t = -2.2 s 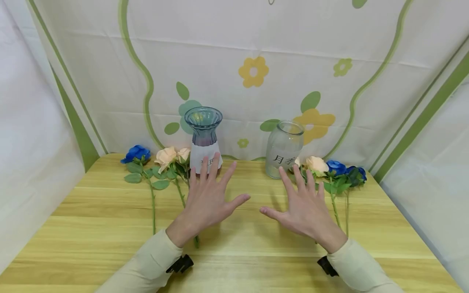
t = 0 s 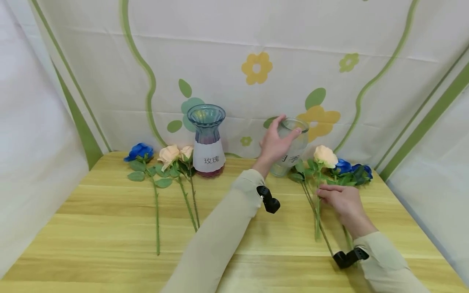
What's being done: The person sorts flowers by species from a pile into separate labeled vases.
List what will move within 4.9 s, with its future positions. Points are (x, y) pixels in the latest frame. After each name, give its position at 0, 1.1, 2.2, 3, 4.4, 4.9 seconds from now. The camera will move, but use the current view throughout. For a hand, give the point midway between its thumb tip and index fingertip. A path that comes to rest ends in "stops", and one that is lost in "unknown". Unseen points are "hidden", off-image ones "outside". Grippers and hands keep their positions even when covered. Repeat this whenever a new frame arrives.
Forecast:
peach rose with green stem: (320, 172) (392, 152) (363, 121) (339, 109) (328, 109) (308, 115)
right hand: (319, 189) (366, 140) (325, 118) (310, 123) (311, 119) (318, 135)

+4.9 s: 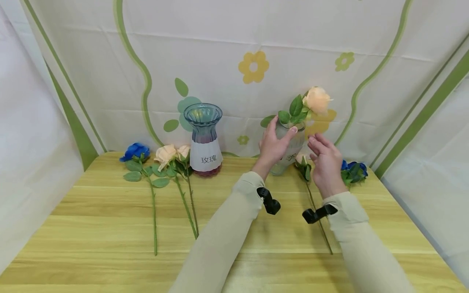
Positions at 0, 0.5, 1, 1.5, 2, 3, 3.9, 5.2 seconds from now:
peach rose with dark stem: (307, 181) (307, 181) (307, 181) (307, 183) (305, 183) (307, 172) (370, 138) (381, 124)
right hand: (315, 133) (316, 164) (315, 189) (313, 195) (311, 198) (314, 180) (345, 150) (336, 123)

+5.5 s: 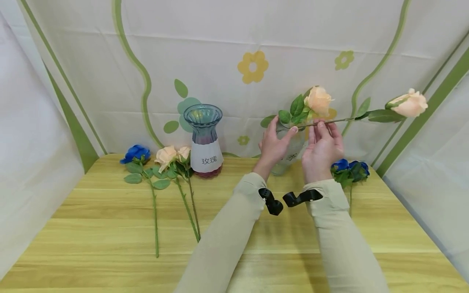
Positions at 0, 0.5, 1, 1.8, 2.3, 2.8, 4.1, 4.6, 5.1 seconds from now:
peach rose with dark stem: (370, 116) (352, 101) (326, 105) (314, 113) stops
right hand: (326, 118) (314, 118) (316, 117) (310, 143) (302, 148) stops

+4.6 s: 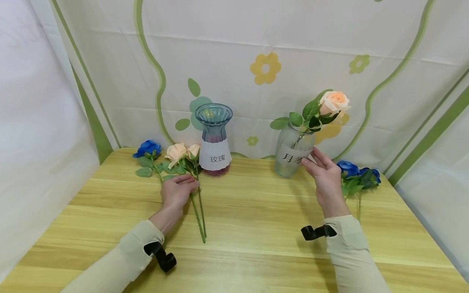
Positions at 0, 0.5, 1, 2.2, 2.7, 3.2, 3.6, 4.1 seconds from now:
peach rose with dark stem: (197, 176) (199, 175) (197, 173) (185, 139) (213, 127) (231, 124) (244, 117) (251, 107)
left hand: (194, 180) (199, 180) (199, 180) (202, 141) (230, 127) (249, 123) (261, 119) (270, 111)

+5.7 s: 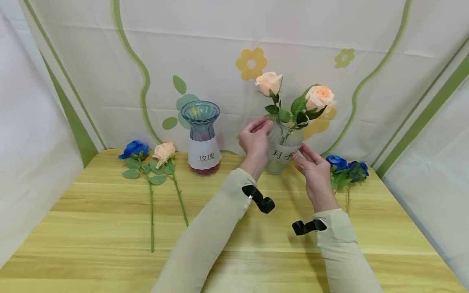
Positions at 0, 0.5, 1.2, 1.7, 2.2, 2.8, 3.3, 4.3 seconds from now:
peach rose with green stem: (172, 173) (172, 173) (172, 173) (172, 173) (170, 173) (174, 176) (175, 178) (161, 158)
left hand: (270, 118) (246, 135) (190, 158) (175, 173) (175, 179) (172, 184) (172, 188) (172, 169)

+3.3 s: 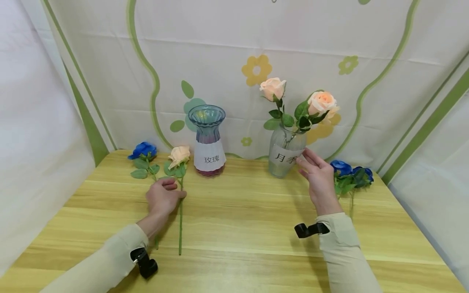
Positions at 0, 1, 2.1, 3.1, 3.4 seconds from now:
peach rose with green stem: (181, 177) (168, 158) (158, 129) (205, 117) (211, 113)
left hand: (178, 187) (178, 170) (188, 135) (235, 118) (240, 115)

